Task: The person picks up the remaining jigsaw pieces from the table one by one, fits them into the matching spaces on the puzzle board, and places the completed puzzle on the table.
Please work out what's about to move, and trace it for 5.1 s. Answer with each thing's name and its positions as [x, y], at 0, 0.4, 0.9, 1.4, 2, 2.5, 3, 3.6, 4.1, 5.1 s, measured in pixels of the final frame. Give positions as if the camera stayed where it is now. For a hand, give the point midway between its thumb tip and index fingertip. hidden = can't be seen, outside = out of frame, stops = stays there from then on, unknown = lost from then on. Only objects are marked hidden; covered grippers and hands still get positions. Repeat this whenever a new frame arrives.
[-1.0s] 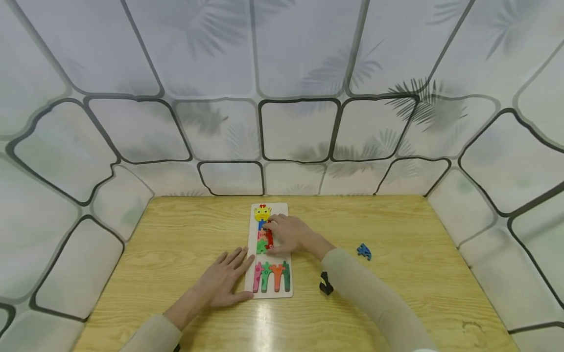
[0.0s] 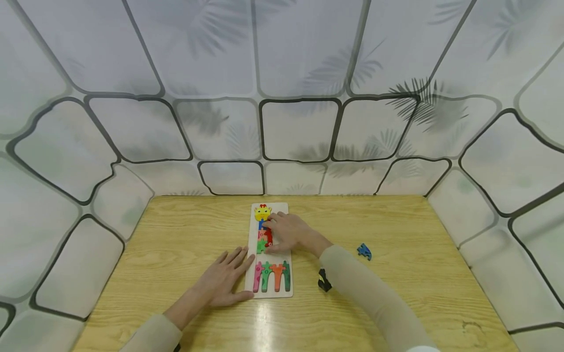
right hand: [263, 237] [263, 237] [262, 238] [263, 238] [263, 238] [263, 238] [264, 238] [270, 236] [278, 240] [289, 249]

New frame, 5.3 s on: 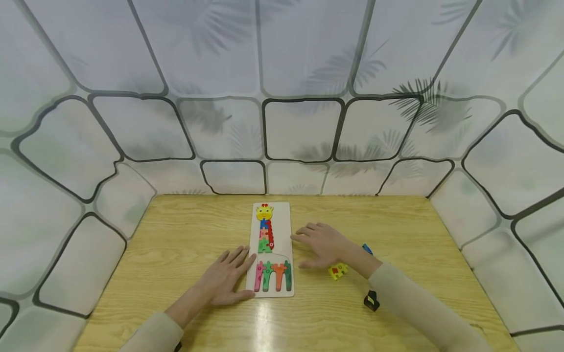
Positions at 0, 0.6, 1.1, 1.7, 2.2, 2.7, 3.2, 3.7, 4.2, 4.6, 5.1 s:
right hand: [294, 250] [304, 256] [313, 261] [321, 268] [327, 270] [332, 271] [334, 270] [336, 271] [338, 270] stops

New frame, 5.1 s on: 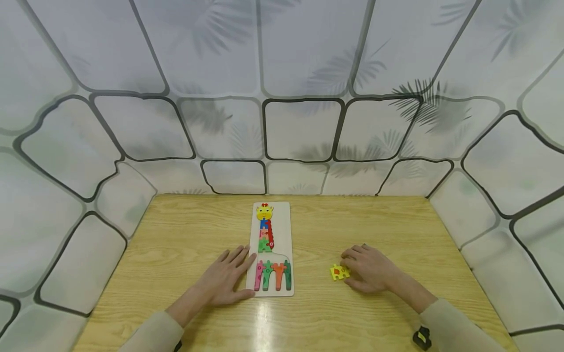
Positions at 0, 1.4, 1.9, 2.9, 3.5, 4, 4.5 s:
yellow jigsaw piece with orange spot: [340, 272] [340, 272] [341, 272] [331, 272] [321, 266] [316, 265] [309, 264]
right hand: [341, 272] [342, 271] [342, 273] [332, 271] [323, 267] [318, 266] [311, 266]

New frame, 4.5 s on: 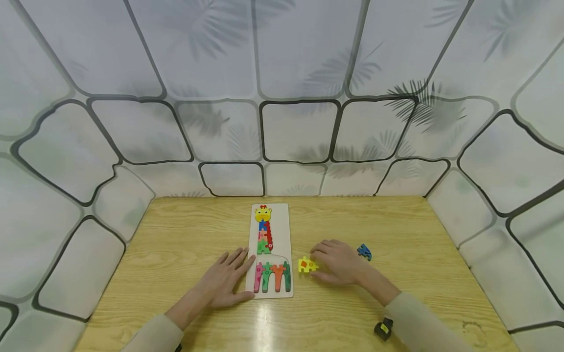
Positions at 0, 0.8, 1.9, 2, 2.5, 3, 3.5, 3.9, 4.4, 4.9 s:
yellow jigsaw piece with orange spot: [308, 265] [294, 266] [281, 267] [280, 267] [276, 266] [273, 265] [270, 264] [268, 262] [266, 261] [265, 259]
right hand: [310, 267] [298, 267] [285, 268] [284, 268] [279, 266] [276, 265] [272, 264] stops

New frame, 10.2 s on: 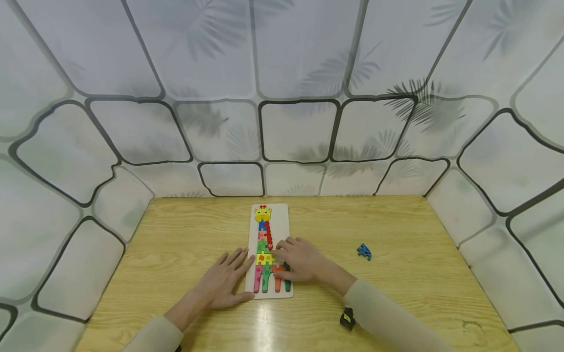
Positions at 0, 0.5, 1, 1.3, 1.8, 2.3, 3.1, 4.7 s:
right hand: [272, 263] [279, 263] [290, 263] [295, 262] [306, 259] [316, 258] [333, 254] [358, 251]

